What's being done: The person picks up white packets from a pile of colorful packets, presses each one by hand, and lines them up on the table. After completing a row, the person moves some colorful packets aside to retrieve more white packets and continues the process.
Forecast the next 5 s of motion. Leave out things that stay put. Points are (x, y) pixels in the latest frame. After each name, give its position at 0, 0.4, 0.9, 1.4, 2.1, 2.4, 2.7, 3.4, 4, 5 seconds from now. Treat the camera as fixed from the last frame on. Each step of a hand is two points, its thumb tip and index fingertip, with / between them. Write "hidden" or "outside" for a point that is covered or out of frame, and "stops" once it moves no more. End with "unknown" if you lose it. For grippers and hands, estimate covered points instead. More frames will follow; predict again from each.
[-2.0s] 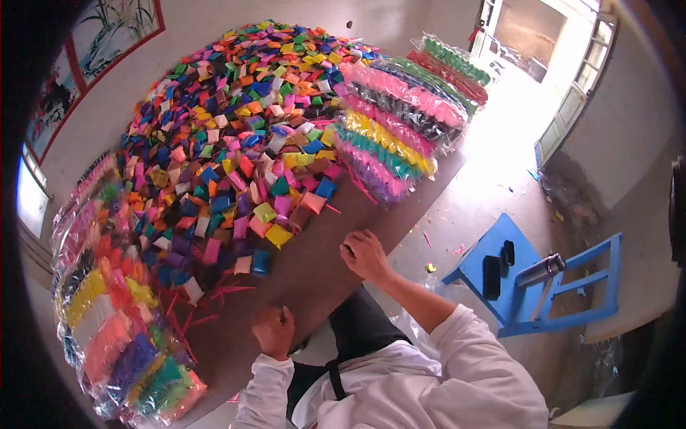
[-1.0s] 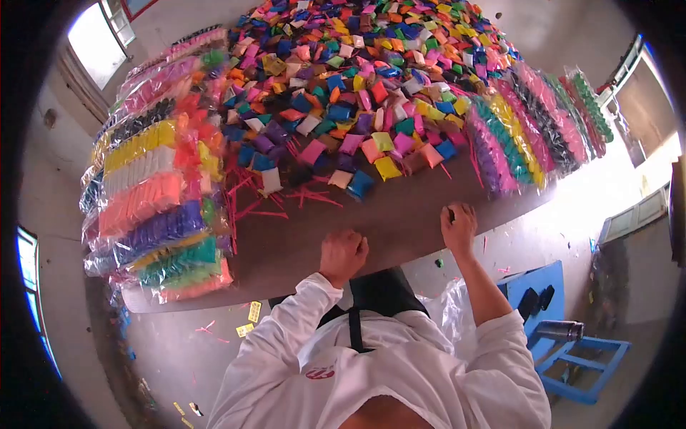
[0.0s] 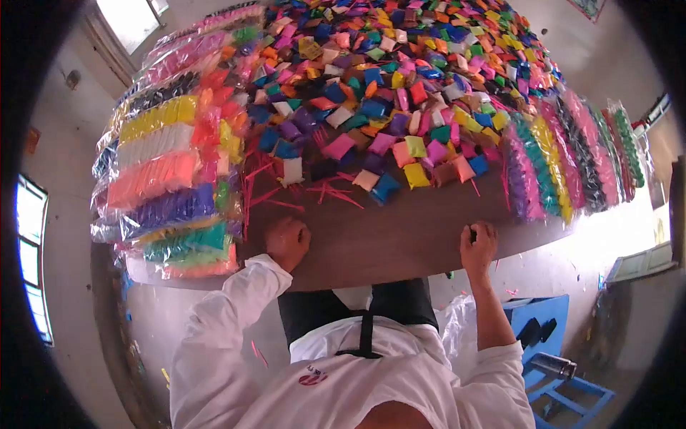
white packet: (292, 171) (292, 171) (288, 166) (308, 199) (305, 217) (308, 215) (307, 215) (309, 213) (310, 216) (311, 198)
right hand: (469, 229)/(473, 229) (339, 198)/(340, 189) (286, 174)/(292, 151) (308, 206)/(311, 184) (310, 220)/(305, 206) (315, 215)/(308, 205) (314, 210)/(310, 202) (310, 219)/(308, 210) (312, 223)/(307, 214) (315, 199)/(315, 191)

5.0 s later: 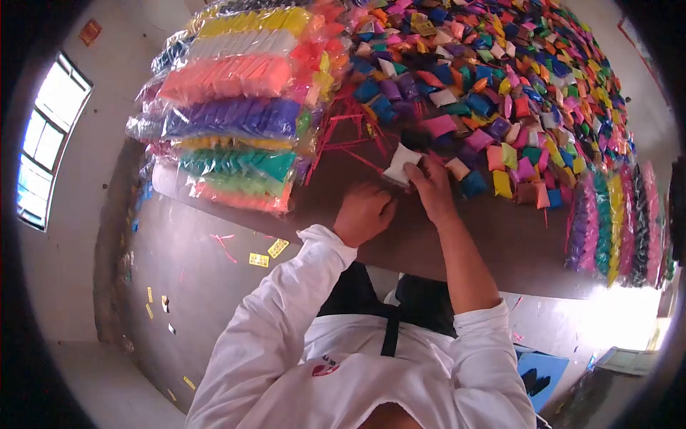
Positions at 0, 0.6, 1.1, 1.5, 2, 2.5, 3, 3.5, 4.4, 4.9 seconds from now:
white packet: (402, 164) (321, 179) stops
white packet: (443, 98) (443, 98) (443, 98) (441, 98) (438, 98) (419, 166) (398, 185) stops
right hand: (408, 166)/(406, 159) (327, 177)/(336, 158) (332, 182)/(330, 177) (429, 84)/(437, 82) (437, 98)/(452, 86) (419, 171)/(415, 160) (403, 186)/(396, 179) (407, 185)/(399, 183) (402, 191)/(395, 185) (403, 191)/(397, 184)

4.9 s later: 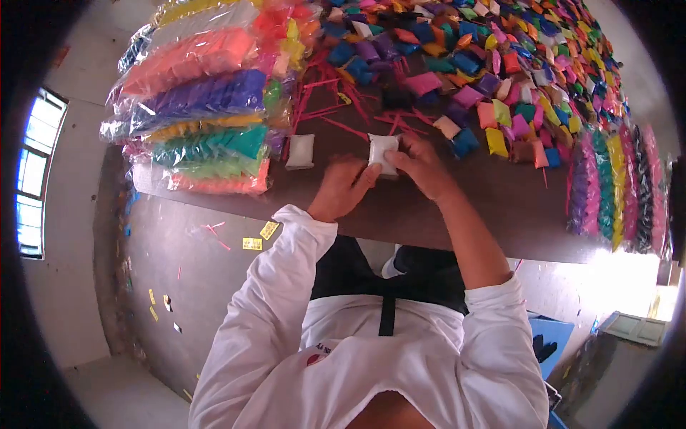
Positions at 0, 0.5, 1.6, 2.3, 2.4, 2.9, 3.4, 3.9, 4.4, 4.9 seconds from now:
white packet: (383, 154) (379, 132) (326, 151) stops
white packet: (361, 29) (361, 29) (361, 29) (361, 29) (361, 29) (373, 11) (397, 137) (389, 179) (386, 183) (386, 191)
left hand: (380, 168)/(368, 182) (384, 180)/(376, 181) (388, 198)/(390, 181) (391, 193)/(379, 197) (391, 192)/(379, 196) (391, 189)/(377, 194) (376, 181)/(375, 187) (386, 187)/(376, 191) (380, 184)/(376, 191) (376, 180)/(371, 190)
right hand: (388, 155)/(381, 149) (384, 130)/(387, 117) (325, 162)/(325, 139) (371, 28)/(375, 26) (365, 22)/(372, 19) (378, 12)/(377, 13) (411, 145)/(401, 126) (392, 174)/(387, 170) (402, 168)/(393, 168) (394, 185)/(388, 172)

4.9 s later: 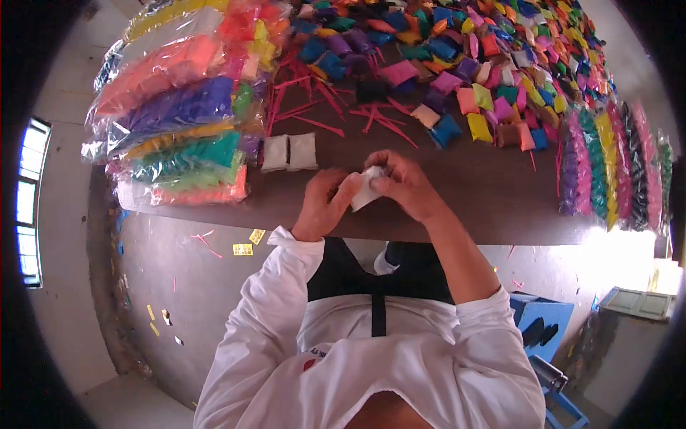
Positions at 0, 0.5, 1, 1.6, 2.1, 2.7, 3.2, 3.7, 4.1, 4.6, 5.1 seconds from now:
white packet: (367, 188) (363, 184) (353, 153) (329, 151) stops
white packet: hidden hidden hidden hidden (539, 85) (512, 73) (460, 132) (372, 175) (371, 179) (368, 181) (380, 162)
left hand: (354, 177)/(351, 188) (360, 183)/(356, 181) (362, 184)/(350, 190) (365, 202)/(358, 202) (369, 196)/(355, 203) (368, 194)/(352, 208) (381, 202)/(353, 209) (371, 195)/(362, 195) (366, 188)/(362, 193) (356, 181)/(358, 190) (367, 197)/(353, 201)
right hand: (373, 181)/(366, 168) (374, 178)/(368, 164) (357, 142)/(366, 132) (332, 147)/(343, 140) (358, 139)/(364, 135) (504, 81)/(512, 76) (467, 135)/(459, 117) (382, 179)/(373, 165) (373, 184)/(369, 167) (372, 184)/(369, 165) (383, 162)/(386, 155)

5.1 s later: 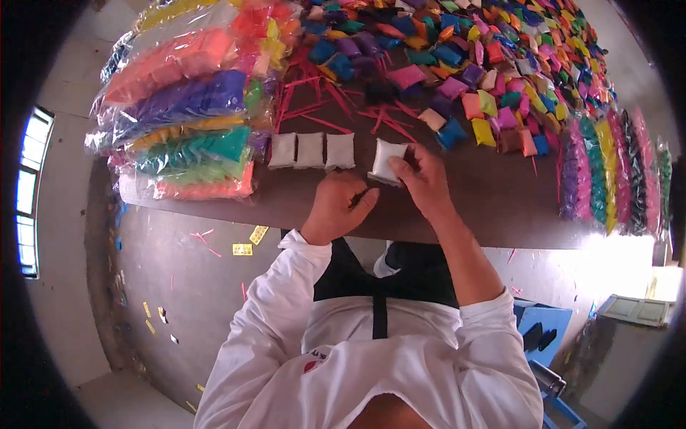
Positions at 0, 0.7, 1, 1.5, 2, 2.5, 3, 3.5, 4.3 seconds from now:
white packet: (388, 162) (367, 154) (367, 149) (371, 151) stops
white packet: hidden hidden hidden hidden (415, 4) (415, 4) (415, 4) (403, 3) (460, 10)
left hand: (374, 196)/(360, 200) (375, 201)/(360, 202) (377, 201)/(364, 201) (376, 201)/(365, 202) (381, 199)/(370, 203) (379, 201)/(369, 204) stops
right hand: (391, 162)/(393, 155) (372, 159)/(378, 145) (369, 157)/(376, 144) (391, 148)/(390, 145) (530, 75)/(536, 73) (465, 34)/(479, 35) (442, 10)/(440, 12) (411, 1)/outside (467, 15)/(455, 13)

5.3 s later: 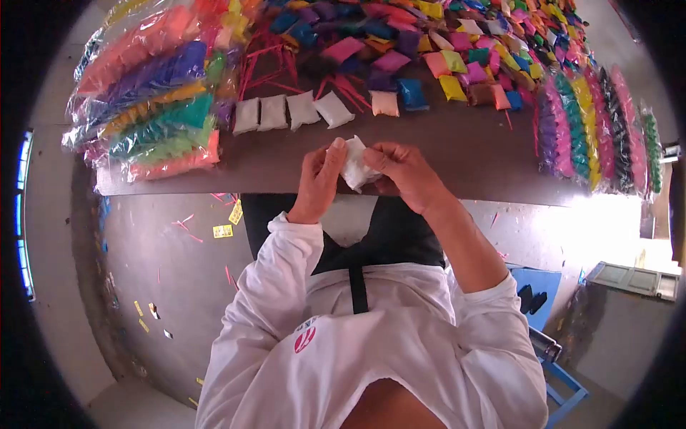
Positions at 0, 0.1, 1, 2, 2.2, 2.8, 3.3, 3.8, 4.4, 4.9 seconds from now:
white packet: (357, 163) (356, 163) (359, 155) (355, 169) (362, 175) stops
peach packet: (384, 103) (384, 103) (384, 103) (384, 103) (384, 103) (397, 71) (396, 71) (395, 60) stops
blue packet: (413, 94) (413, 94) (413, 94) (413, 94) (413, 94) (422, 77) stops
left hand: (336, 140)/(345, 164) (333, 139)/(347, 161) (330, 146)/(347, 161) (360, 171)/(355, 180) (369, 177)/(362, 178) (365, 174)/(359, 177) (363, 175)/(358, 178) stops
right hand: (365, 152)/(359, 159) (368, 153)/(359, 156) (372, 150)/(373, 140) (358, 160)/(353, 153) (368, 162)/(361, 154) (371, 100)/(372, 84) (342, 103)/(344, 85) (339, 68)/(340, 61) (323, 111)/(331, 91) (368, 133)/(360, 140)

